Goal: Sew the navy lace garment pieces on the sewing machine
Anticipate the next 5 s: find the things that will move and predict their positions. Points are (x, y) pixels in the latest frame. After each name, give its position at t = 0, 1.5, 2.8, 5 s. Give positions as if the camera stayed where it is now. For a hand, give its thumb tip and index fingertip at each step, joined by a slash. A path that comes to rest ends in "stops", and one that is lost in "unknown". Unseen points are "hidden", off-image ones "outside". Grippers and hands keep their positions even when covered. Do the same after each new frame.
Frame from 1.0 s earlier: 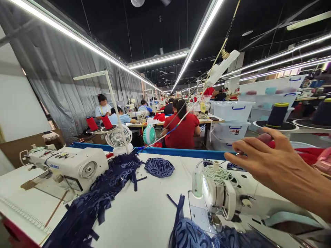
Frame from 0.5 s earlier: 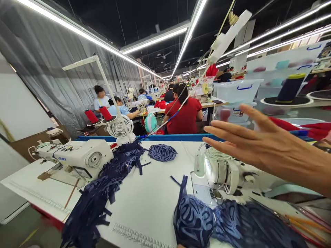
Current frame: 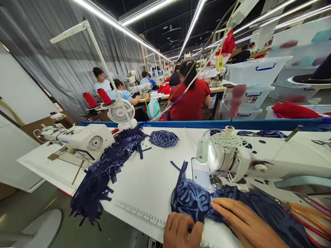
navy lace bra piece: (220, 205) (212, 207) (207, 207) (169, 221)
right hand: (232, 220)/(212, 204) (236, 223)/(221, 208) (238, 211)/(215, 197) (187, 206)/(182, 213)

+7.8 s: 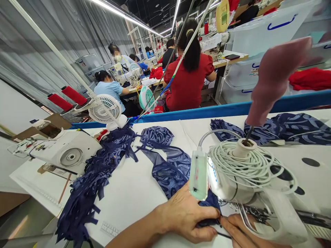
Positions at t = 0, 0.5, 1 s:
left hand: (215, 231)/(213, 216) (221, 242)/(214, 210) (213, 219)/(210, 206)

